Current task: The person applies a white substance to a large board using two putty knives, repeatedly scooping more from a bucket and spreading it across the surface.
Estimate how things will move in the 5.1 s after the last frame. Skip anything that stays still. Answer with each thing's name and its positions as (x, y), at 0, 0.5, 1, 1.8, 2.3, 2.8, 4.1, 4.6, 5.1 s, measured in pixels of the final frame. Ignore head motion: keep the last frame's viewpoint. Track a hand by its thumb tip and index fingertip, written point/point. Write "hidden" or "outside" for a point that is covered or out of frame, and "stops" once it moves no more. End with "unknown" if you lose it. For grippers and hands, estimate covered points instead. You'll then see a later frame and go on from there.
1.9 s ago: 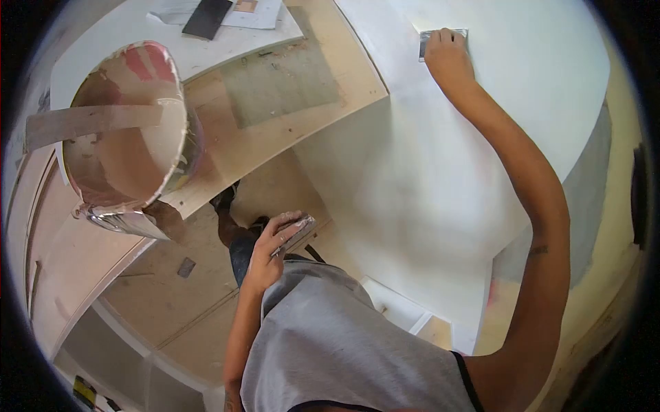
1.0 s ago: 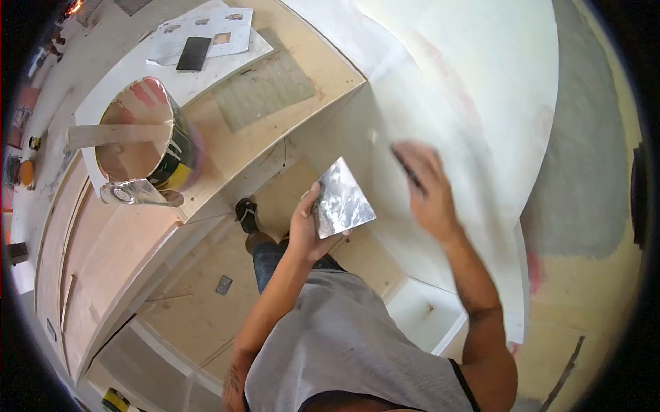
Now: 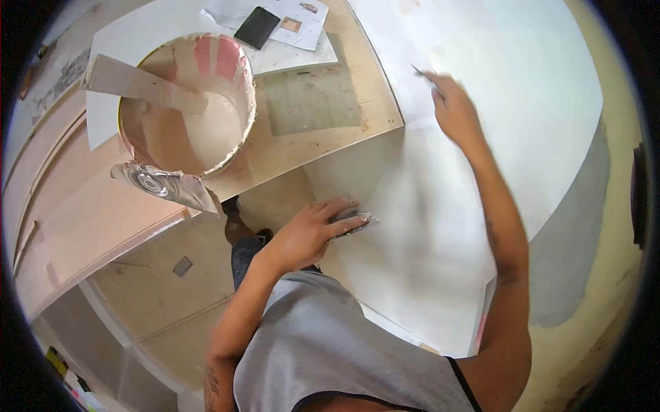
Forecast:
metal putty knife: (354, 224) (303, 241) (292, 229) (331, 225) (359, 231) (375, 220) (327, 256) (364, 232) (412, 221)
metal putty knife: (428, 81) (437, 80) (435, 75) (456, 127) (451, 186) (406, 193) (440, 160) (437, 224) (462, 229)
left hand: (320, 238)/(365, 217) (294, 257)/(318, 232) (285, 244)/(303, 219) (315, 240)/(341, 217) (346, 228)/(352, 224) (364, 198)/(376, 202) (309, 245)/(315, 242) (351, 215)/(361, 218) (403, 215)/(413, 202)
right hand: (436, 97)/(427, 83) (431, 85)/(434, 82) (424, 81)/(428, 76) (445, 139)/(457, 124) (445, 193)/(449, 182) (404, 207)/(404, 185) (434, 168)/(442, 155) (433, 237)/(437, 216) (446, 240)/(456, 223)

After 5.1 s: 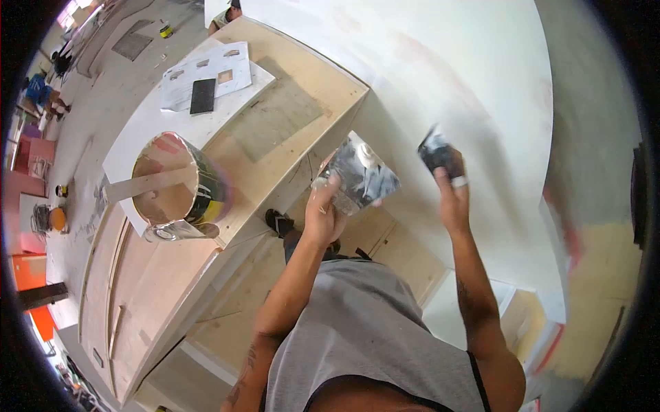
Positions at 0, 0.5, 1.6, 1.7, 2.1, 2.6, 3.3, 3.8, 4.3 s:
metal putty knife: (358, 175) (333, 197) (285, 249) (283, 250) (292, 250) (317, 219) (322, 206) (307, 244) (312, 246)
metal putty knife: (440, 154) (374, 120) (321, 46) (327, 49) (364, 73) (391, 119) (323, 60) (359, 56) (387, 90)
left hand: (337, 175)/(354, 157) (312, 217)/(337, 190) (288, 265)/(285, 241) (288, 265)/(285, 242) (296, 266)/(293, 241) (304, 222)/(315, 209) (299, 205)/(318, 196) (287, 243)/(299, 234) (291, 246)/(301, 238)
right hand: (429, 175)/(429, 152) (379, 115)/(369, 109) (322, 61)/(323, 57) (330, 65)/(330, 61) (367, 90)/(364, 82) (400, 126)/(389, 121) (330, 71)/(320, 63) (357, 73)/(357, 65) (384, 103)/(384, 93)

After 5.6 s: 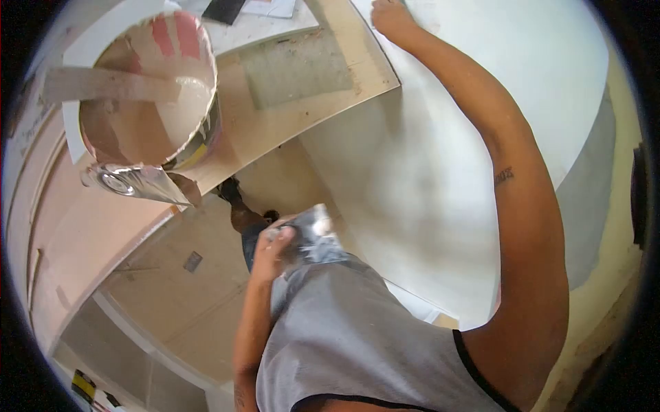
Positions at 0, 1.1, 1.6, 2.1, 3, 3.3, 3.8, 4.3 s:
metal putty knife: (312, 238) (352, 219) (449, 251) (453, 245) (488, 235) (483, 268) (470, 280) (447, 289)
metal putty knife: hidden (449, 207) (489, 283) (469, 301) (471, 257) (484, 265) (517, 267) (456, 232)
left hand: (288, 231)/(299, 219) (328, 207)/(337, 202) (453, 231)/(453, 232) (459, 227)/(456, 218) (484, 249)/(486, 213) (476, 280)/(498, 244) (475, 285)/(467, 262) (444, 313)/(433, 255)
right hand: (380, 23)/(380, 19) (460, 227)/(455, 205) (476, 281)/(489, 271) (481, 271)/(481, 269) (481, 267)/(467, 250) (486, 273)/(483, 256) (513, 281)/(514, 257) (446, 255)/(474, 224)

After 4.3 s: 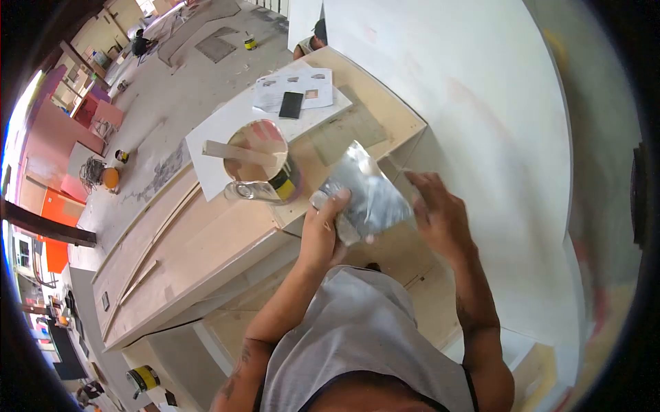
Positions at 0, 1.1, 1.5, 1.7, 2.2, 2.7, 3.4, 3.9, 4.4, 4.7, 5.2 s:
metal putty knife: (365, 196) (203, 209) (197, 233) (198, 235) (234, 245) (280, 259) (274, 370) (265, 357) (256, 316) (252, 308) (240, 311)
metal putty knife: (405, 185) (270, 151) (300, 181) (307, 181) (352, 219) (344, 288) (296, 383) (318, 383) (270, 345) (258, 335) (296, 344)
left hand: (344, 192)/(357, 182) (189, 206)/(194, 207) (183, 228)/(192, 224) (185, 230)/(194, 225) (223, 229)/(236, 227) (271, 237)/(289, 239) (270, 359)/(279, 361) (263, 349)/(270, 352) (251, 300)/(259, 305) (246, 298)/(255, 300) (241, 296)/(242, 312)
right hand: (416, 207)/(407, 174) (269, 148)/(278, 147) (299, 174)/(310, 174) (303, 173)/(315, 171) (358, 225)/(351, 227) (343, 298)/(330, 303) (301, 380)/(308, 378) (300, 382)/(308, 378) (266, 345)/(275, 342) (254, 336)/(267, 336) (286, 352)/(292, 336)

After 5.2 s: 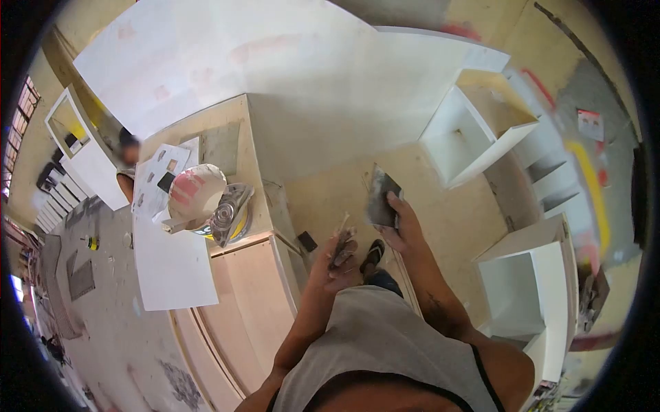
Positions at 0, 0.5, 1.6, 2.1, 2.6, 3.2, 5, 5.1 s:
metal putty knife: (339, 242) (331, 230) (324, 213) (329, 215) (358, 256) (338, 218) (346, 173) (350, 165)
metal putty knife: (383, 199) (340, 255) (366, 216) (374, 207) (382, 214) (385, 216) hidden hidden
left hand: (323, 237)/(340, 238) (330, 222)/(341, 223) (331, 222)/(322, 207) (342, 224)/(331, 195) (360, 250)/(360, 238) (323, 212)/(329, 206) (336, 175)/(338, 175) (347, 170)/(347, 172)
right hand: (390, 207)/(375, 208) (350, 242)/(353, 232) (373, 213)/(368, 215) (383, 204)/(377, 202) (390, 203)/(384, 202) (387, 223)/(389, 216) (346, 182)/(341, 182) (348, 174)/(344, 174)

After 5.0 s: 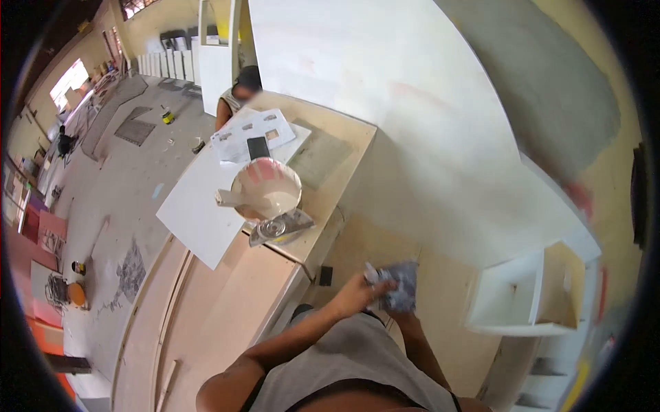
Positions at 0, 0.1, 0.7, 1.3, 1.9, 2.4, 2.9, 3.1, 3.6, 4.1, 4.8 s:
metal putty knife: (395, 285) (404, 281) (321, 255) (296, 257) (325, 276) (282, 232) (262, 193) (255, 200) (243, 164) (279, 105) (326, 83)
metal putty knife: hidden hidden (377, 189) (262, 153) (261, 151) (261, 150) (265, 93) (262, 90) (260, 133) (313, 90) (354, 77)
left hand: (386, 281)/(388, 280) (398, 284)/(397, 283) (308, 258)/(304, 256) (278, 263)/(273, 253) (325, 291)/(308, 285) (275, 247)/(270, 240) (244, 201)/(247, 195) (236, 208)/(238, 202) (218, 173)/(224, 156) (260, 113)/(264, 106) (304, 79)/(306, 78)
right hand: (391, 282)/(387, 278) (399, 276)/(395, 273) (387, 184)/(384, 187) (273, 148)/(264, 150) (279, 209)/(277, 211) (273, 142)/(261, 146) (275, 98)/(263, 85) (274, 93)/(261, 81) (289, 139)/(281, 129) (307, 99)/(294, 83) (342, 80)/(335, 67)

